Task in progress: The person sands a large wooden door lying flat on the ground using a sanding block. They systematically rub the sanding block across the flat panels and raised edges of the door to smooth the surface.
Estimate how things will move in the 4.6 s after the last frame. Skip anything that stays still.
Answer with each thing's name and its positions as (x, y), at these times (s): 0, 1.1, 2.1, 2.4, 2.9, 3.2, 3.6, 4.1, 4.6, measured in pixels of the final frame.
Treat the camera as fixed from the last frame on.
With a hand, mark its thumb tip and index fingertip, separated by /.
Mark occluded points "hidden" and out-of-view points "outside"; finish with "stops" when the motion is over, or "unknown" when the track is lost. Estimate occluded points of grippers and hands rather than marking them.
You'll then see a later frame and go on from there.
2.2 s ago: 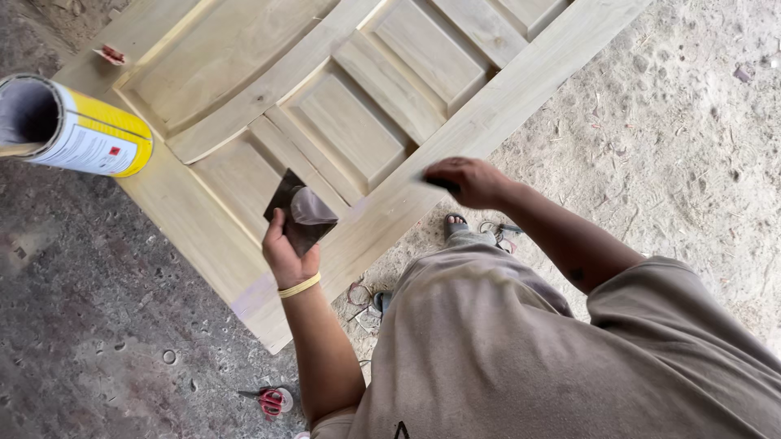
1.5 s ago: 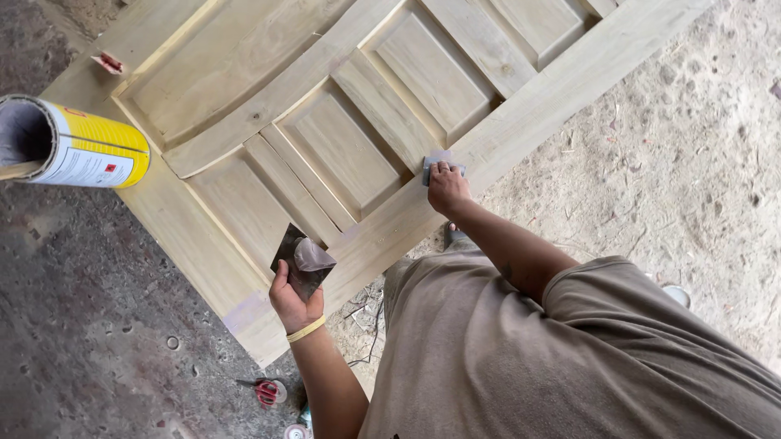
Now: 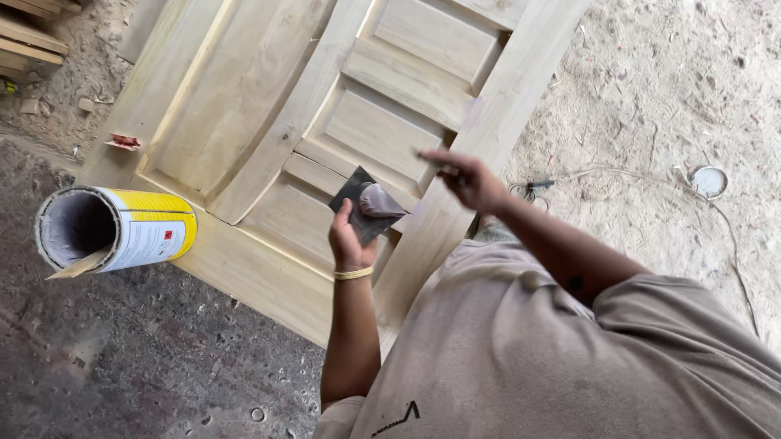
metal plate with lump of lilac putty: (369, 206) (428, 136) (386, 108) (370, 122) (361, 140) (352, 138) (348, 144) (397, 151) (447, 77)
flat metal putty scraper: (441, 163) (529, 129) outside outside outside (512, 8) outside (500, 76) (519, 44)
left hand: (344, 202)/(358, 190) (402, 131)/(418, 115) (359, 102)/(368, 85) (344, 119)/(351, 103) (334, 133)/(342, 117) (323, 131)/(336, 117) (321, 138)/(339, 125) (372, 146)/(383, 134) (426, 70)/(445, 53)
right hand: (447, 180)/(425, 159) (529, 136)/(512, 112) outside (506, 9)/outside (499, 2)/outside (503, 14)/(501, 10) outside (506, 73)/(498, 80) (528, 68)/(511, 37)

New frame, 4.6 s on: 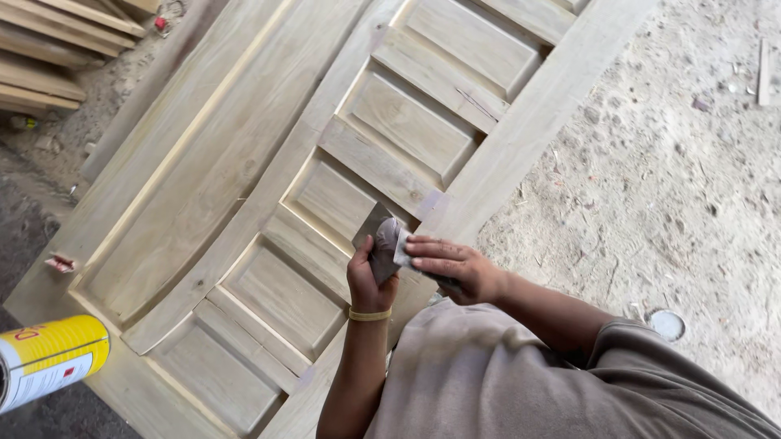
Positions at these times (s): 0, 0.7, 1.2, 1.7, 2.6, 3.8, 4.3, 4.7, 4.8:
metal plate with lump of lilac putty: (382, 244) (385, 207) (304, 255) (310, 276) (306, 270) (401, 222) (436, 167) (441, 123) (484, 127)
flat metal putty scraper: (423, 261) (458, 237) (485, 146) (488, 129) (472, 139) (438, 240) (482, 188) (573, 120) (565, 142)
left hand: (365, 235)/(382, 225) (363, 195)/(379, 181) (274, 248)/(292, 230) (283, 277)/(295, 260) (281, 268)/(296, 253) (380, 210)/(401, 207) (423, 149)/(436, 144) (418, 117)/(426, 107) (461, 117)/(478, 109)
right hand: (432, 275)/(414, 262) (459, 264)/(437, 245) (491, 152)/(488, 128) (480, 140)/(482, 118) (484, 147)/(477, 139) (436, 252)/(428, 235) (485, 214)/(467, 194) (566, 136)/(549, 119) (569, 146)/(554, 127)

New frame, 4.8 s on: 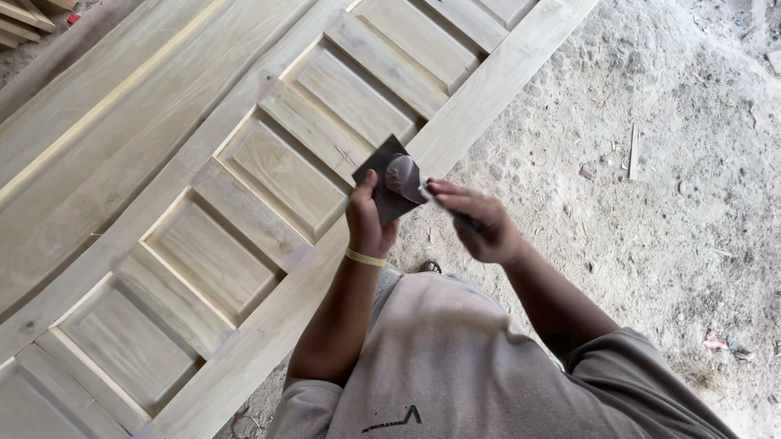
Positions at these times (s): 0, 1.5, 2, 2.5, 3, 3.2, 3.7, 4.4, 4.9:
metal plate with lump of lilac putty: (392, 179) (281, 219) (279, 222) (279, 219) (333, 202) (352, 198) (357, 181) (310, 216) (313, 219)
flat metal putty scraper: (450, 209) (462, 122) (475, 114) (460, 117) (406, 178) (396, 197) (419, 203) (488, 123) (494, 126)
left hand: (369, 168)/(389, 161) (255, 212)/(269, 202) (253, 213)/(267, 201) (253, 209)/(267, 198) (313, 192)/(328, 185) (332, 190)/(351, 182) (340, 166)/(352, 157) (272, 202)/(293, 187) (275, 205)/(297, 191)
right hand: (456, 211)/(438, 195) (454, 130)/(461, 109) (462, 118)/(472, 104) (456, 118)/(456, 113) (412, 190)/(395, 169) (395, 212)/(382, 188) (430, 239)/(406, 208) (477, 138)/(488, 112) (480, 135)/(493, 114)

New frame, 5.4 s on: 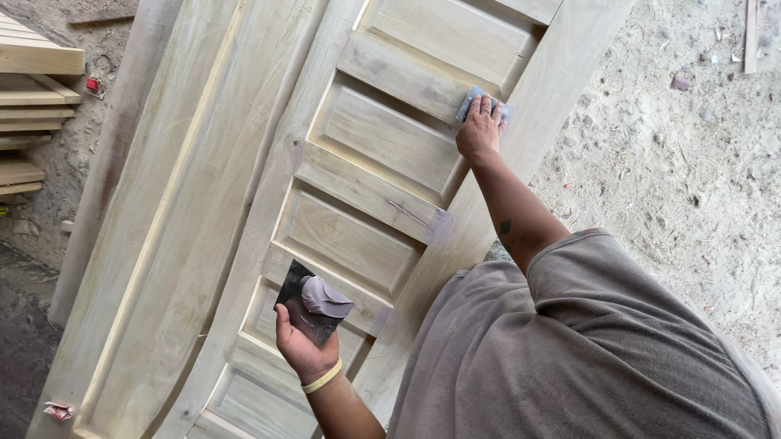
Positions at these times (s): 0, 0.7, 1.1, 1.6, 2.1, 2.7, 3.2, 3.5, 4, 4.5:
flat metal putty scraper: (482, 109) (480, 118) (502, 115) (455, 73) (421, 57) (466, 104) (466, 103) (461, 107) (466, 104) (432, 62)
left hand: (275, 307)/(294, 282) (275, 313)/(294, 289) (275, 309)/(292, 285) (273, 314)/(286, 292) (278, 315)/(292, 296) (279, 311)/(291, 290) (283, 319)/(296, 299) stops
right hand: (471, 128)/(479, 98) (468, 130)/(473, 105) (504, 117)/(508, 119) (444, 80)/(447, 82) (418, 67)/(417, 76) (459, 114)/(465, 94) (457, 110)/(460, 92) (456, 116)/(457, 102) (468, 110)/(465, 108) (424, 72)/(426, 77)

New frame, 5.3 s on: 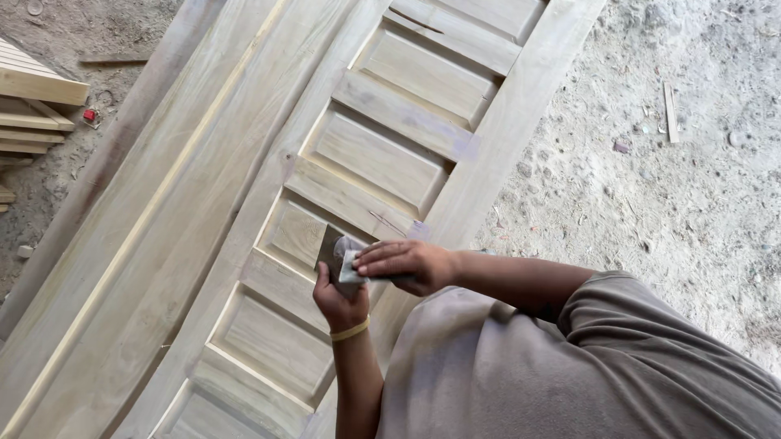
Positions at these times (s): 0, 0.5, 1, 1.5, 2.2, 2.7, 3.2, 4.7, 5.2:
metal plate with lump of lilac putty: (342, 262) (319, 282) (318, 296) (391, 267) (408, 162) (388, 215) (327, 260) (334, 283) (346, 268)
flat metal putty scraper: (370, 268) (418, 170) (456, 119) (423, 116) (479, 141) (441, 209) (463, 119) (457, 80) (448, 113)
left hand: (318, 264)/(336, 243) (289, 285)/(305, 265) (292, 299)/(302, 276) (365, 283)/(363, 258) (382, 167)/(393, 149) (360, 209)/(373, 199) (296, 268)/(304, 242) (311, 298)/(312, 278) (319, 283)/(323, 262)
right hand: (385, 274)/(362, 266) (421, 180)/(398, 170) (460, 109)/(472, 96) (420, 103)/(421, 97) (499, 148)/(485, 140) (462, 230)/(442, 224) (466, 102)/(461, 103) (460, 65)/(453, 71) (448, 102)/(445, 100)

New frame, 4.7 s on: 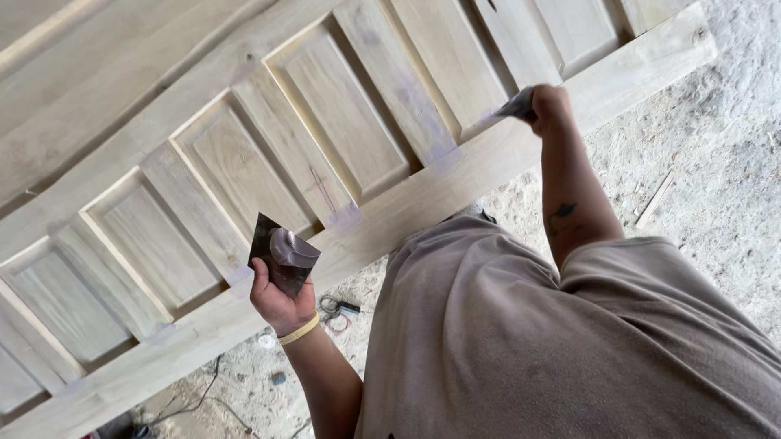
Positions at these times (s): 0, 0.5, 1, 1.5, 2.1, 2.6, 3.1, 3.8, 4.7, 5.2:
metal plate with lump of lilac putty: (283, 255) (302, 248) (287, 259) (285, 263) (293, 257) (366, 231) (393, 242) (516, 184) (279, 182) (250, 192)
flat metal putty scraper: (517, 106) (488, 136) (500, 139) (483, 132) (486, 109) (407, 284) (438, 277) (608, 211) (532, 133) (546, 122)
left hand: (251, 260)/(262, 238) (268, 251)/(283, 228) (256, 259)/(271, 236) (254, 268)/(266, 246) (255, 257)/(273, 230) (339, 220)/(368, 212) (376, 222)/(395, 209) (480, 173)/(507, 155) (246, 177)/(264, 161) (220, 183)/(238, 168)
right hand: (530, 94)/(520, 95) (495, 126)/(494, 119) (518, 126)/(508, 125) (503, 109)/(496, 114) (499, 102)/(496, 85) (416, 294)/(400, 290) (440, 305)/(424, 290) (613, 210)/(598, 199) (524, 145)/(528, 121) (534, 128)/(542, 109)

